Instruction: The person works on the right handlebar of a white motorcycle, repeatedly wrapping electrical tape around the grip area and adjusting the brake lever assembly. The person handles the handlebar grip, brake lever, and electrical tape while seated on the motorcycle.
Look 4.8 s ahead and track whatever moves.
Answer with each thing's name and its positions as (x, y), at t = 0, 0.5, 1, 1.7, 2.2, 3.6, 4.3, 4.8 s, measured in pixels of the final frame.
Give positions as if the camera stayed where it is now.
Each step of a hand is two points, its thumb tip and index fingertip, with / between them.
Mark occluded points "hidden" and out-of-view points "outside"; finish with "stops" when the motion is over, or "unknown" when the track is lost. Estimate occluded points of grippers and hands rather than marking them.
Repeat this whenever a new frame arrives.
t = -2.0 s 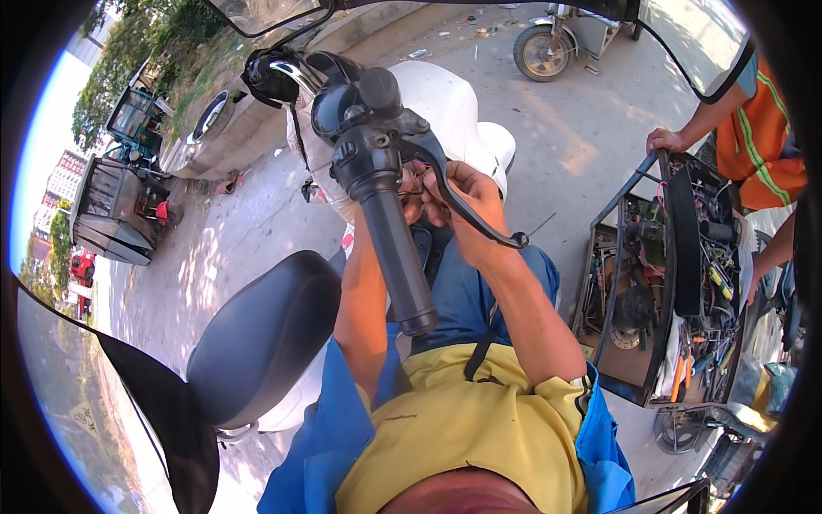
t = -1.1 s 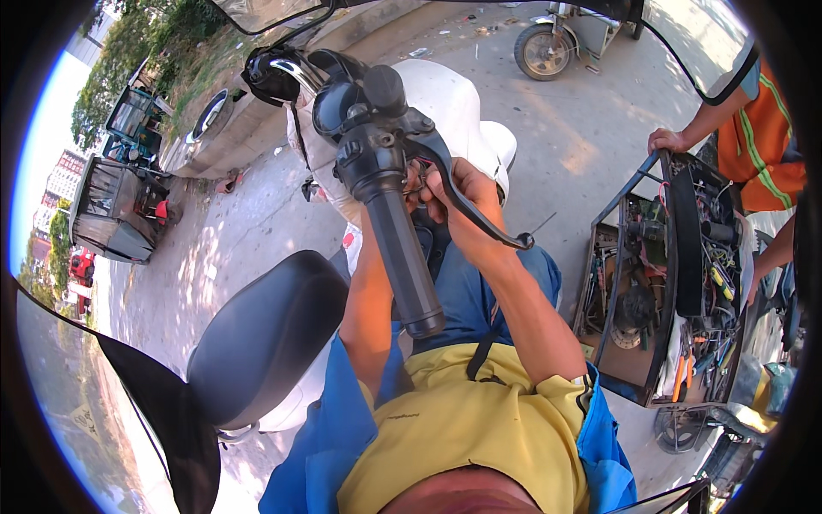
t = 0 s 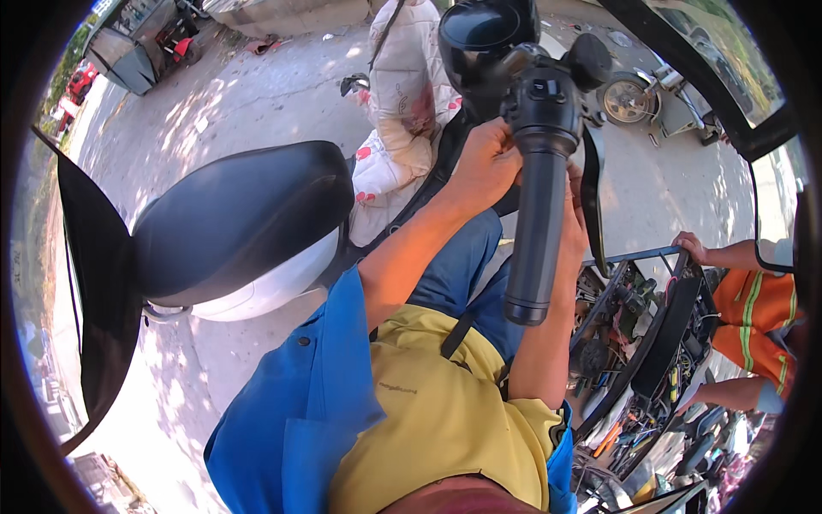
black electrical tape roll: hidden (389, 239) (405, 239) (488, 311) (497, 319) (511, 297) (508, 298) (511, 305)
left hand: (548, 147)/(546, 138) (400, 256)/(397, 243) (403, 250)/(405, 242) (469, 314)/(477, 295) (478, 323)/(505, 289) (503, 318)/(517, 276) (496, 305)/(514, 277) (491, 301)/(505, 286)
right hand: (560, 170)/(545, 162) (500, 326)/(497, 325) (476, 313)/(476, 307) (481, 326)/(487, 316) (504, 329)/(493, 319) (508, 319)/(507, 304) (501, 320)/(509, 302) (496, 324)/(512, 308)

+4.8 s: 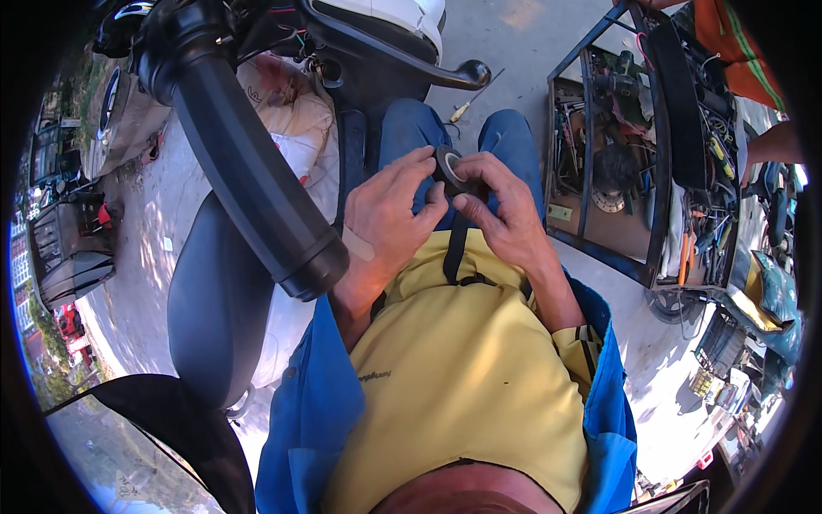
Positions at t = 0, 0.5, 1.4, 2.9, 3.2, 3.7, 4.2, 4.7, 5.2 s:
black electrical tape roll: (457, 172) (457, 175) (450, 176) (441, 194) (443, 179) (397, 180) (392, 191) (403, 194) (406, 209)
left hand: (431, 185)/(430, 161) (432, 185)/(431, 165) (421, 188)/(421, 176) (405, 193)/(407, 190) (379, 191)/(393, 187) (394, 205)/(377, 168) (399, 206)/(391, 193) (404, 205)/(397, 201) (408, 205)/(403, 199)
right hand: (460, 202)/(461, 174) (459, 201)/(462, 177) (452, 202)/(455, 178) (449, 214)/(451, 186) (452, 189)/(451, 172) (429, 167)/(428, 162) (420, 161)/(415, 173) (425, 169)/(416, 175) (426, 205)/(422, 194)

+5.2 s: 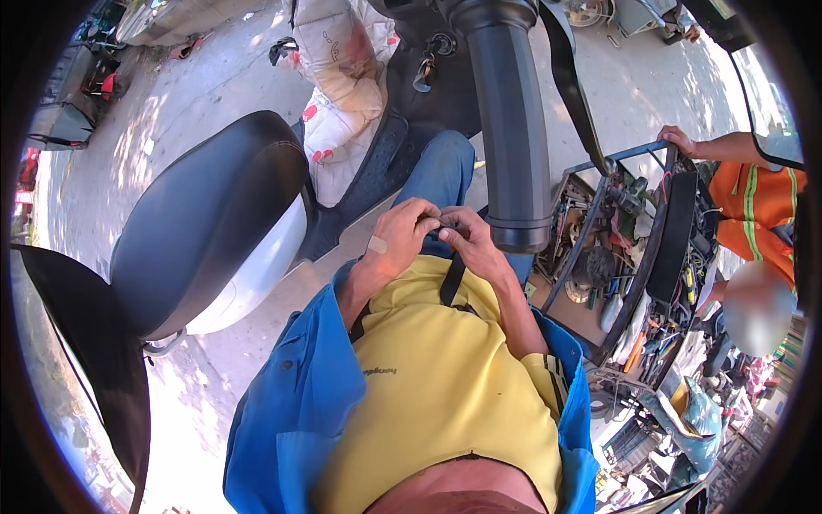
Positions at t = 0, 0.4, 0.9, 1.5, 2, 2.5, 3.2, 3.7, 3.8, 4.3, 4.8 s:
black electrical tape roll: (438, 225) (455, 227) (461, 207) (452, 220) (421, 241) (446, 242) stops
left hand: (434, 223)/(432, 216) (420, 216)/(419, 208) (433, 218)/(437, 207) (439, 227)/(442, 221) (400, 203)/(398, 195) (399, 182)/(396, 172) (443, 50)/(447, 42) (446, 38)/(450, 27) (443, 34)/(446, 23) (440, 29)/(441, 13) (462, 32)/(455, 13)
right hand: (443, 230)/(441, 219) (444, 232)/(451, 226) (442, 222)/(453, 211) (442, 216)/(432, 223) (419, 256)/(418, 246) (437, 217)/(441, 203) (470, 63)/(494, 47) (496, 53)/(485, 46) (497, 50)/(475, 47) (488, 46)/(468, 56) (485, 41)/(469, 53)

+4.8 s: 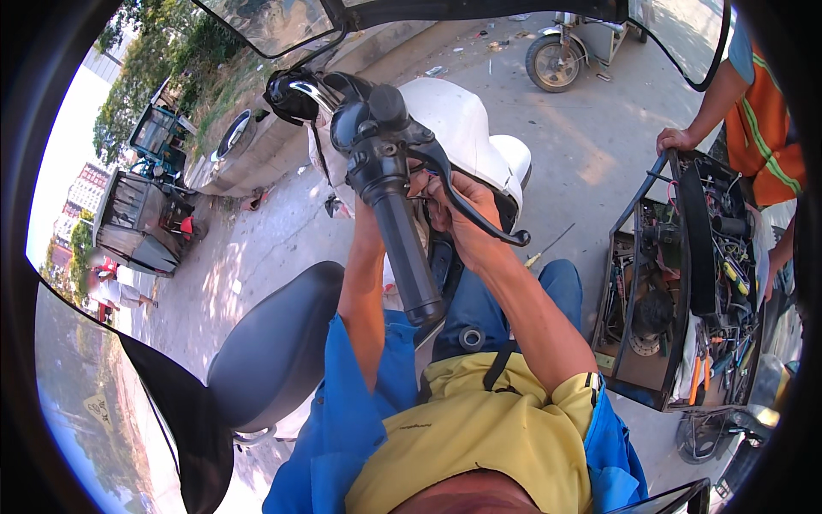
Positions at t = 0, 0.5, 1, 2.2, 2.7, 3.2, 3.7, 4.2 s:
left hand: (420, 178)/(413, 162) (420, 182)/(412, 163) (416, 195)/(422, 178) (415, 200)/(418, 181) (404, 183)/(412, 180) (414, 181)/(417, 183) (410, 189)/(416, 184) (418, 196)/(418, 185)
right hand: (435, 178)/(429, 192) (430, 186)/(427, 203) (427, 188)/(444, 177) (419, 176)/(421, 180) (422, 174)/(420, 176) (429, 178)/(426, 175) (427, 184)/(434, 183) (440, 186)/(443, 186)

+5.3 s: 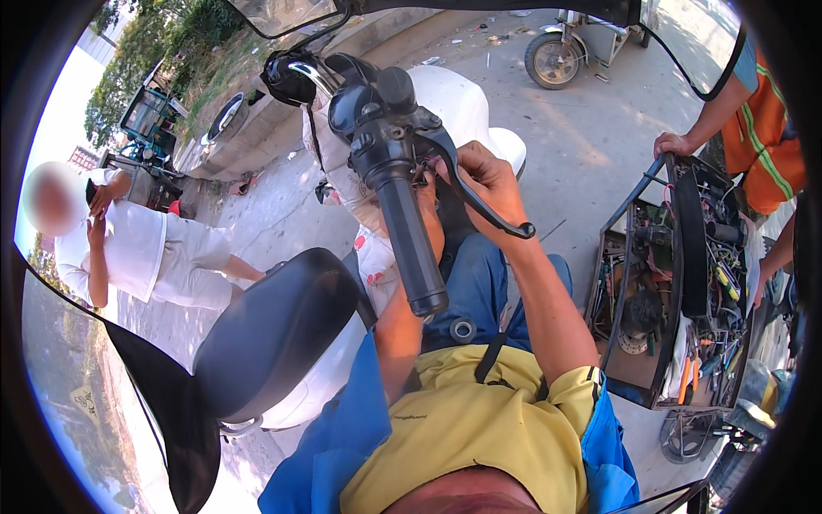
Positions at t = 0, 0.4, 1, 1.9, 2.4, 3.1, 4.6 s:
left hand: (427, 185)/(422, 175) (427, 187)/(422, 177) (427, 198)/(421, 178) (406, 177)/(407, 169) (399, 161)/(405, 150) (418, 177)/(418, 168) (431, 185)/(419, 175)
right hand: (444, 166)/(441, 168) (432, 172)/(434, 171) (427, 163)/(440, 163) (429, 160)/(442, 162) (429, 162)/(437, 162) (432, 174)/(436, 166) (443, 171)/(432, 170)

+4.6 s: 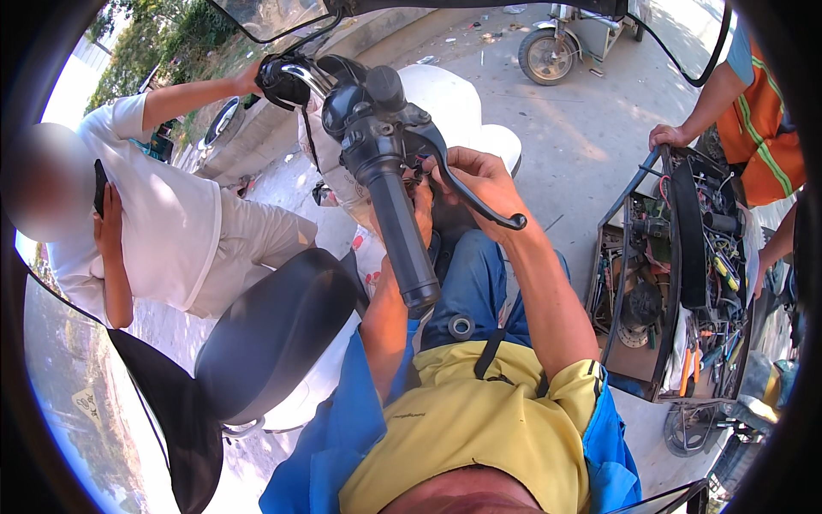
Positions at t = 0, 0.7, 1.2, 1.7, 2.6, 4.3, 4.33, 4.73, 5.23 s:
left hand: (428, 181)/(416, 171) (422, 189)/(417, 179) (398, 170)/(405, 155) (415, 175)/(417, 160) (416, 171)/(421, 156) (426, 173)/(426, 164) (425, 172)/(425, 164) (435, 173)/(428, 166) (442, 179)/(434, 159)
right hand: (440, 166)/(429, 166) (424, 163)/(426, 167) (423, 158)/(427, 172) (425, 157)/(427, 166) (423, 188)/(426, 172) (449, 168)/(442, 162) (447, 168)/(440, 162) (445, 175)/(440, 165) (448, 163)/(440, 164)

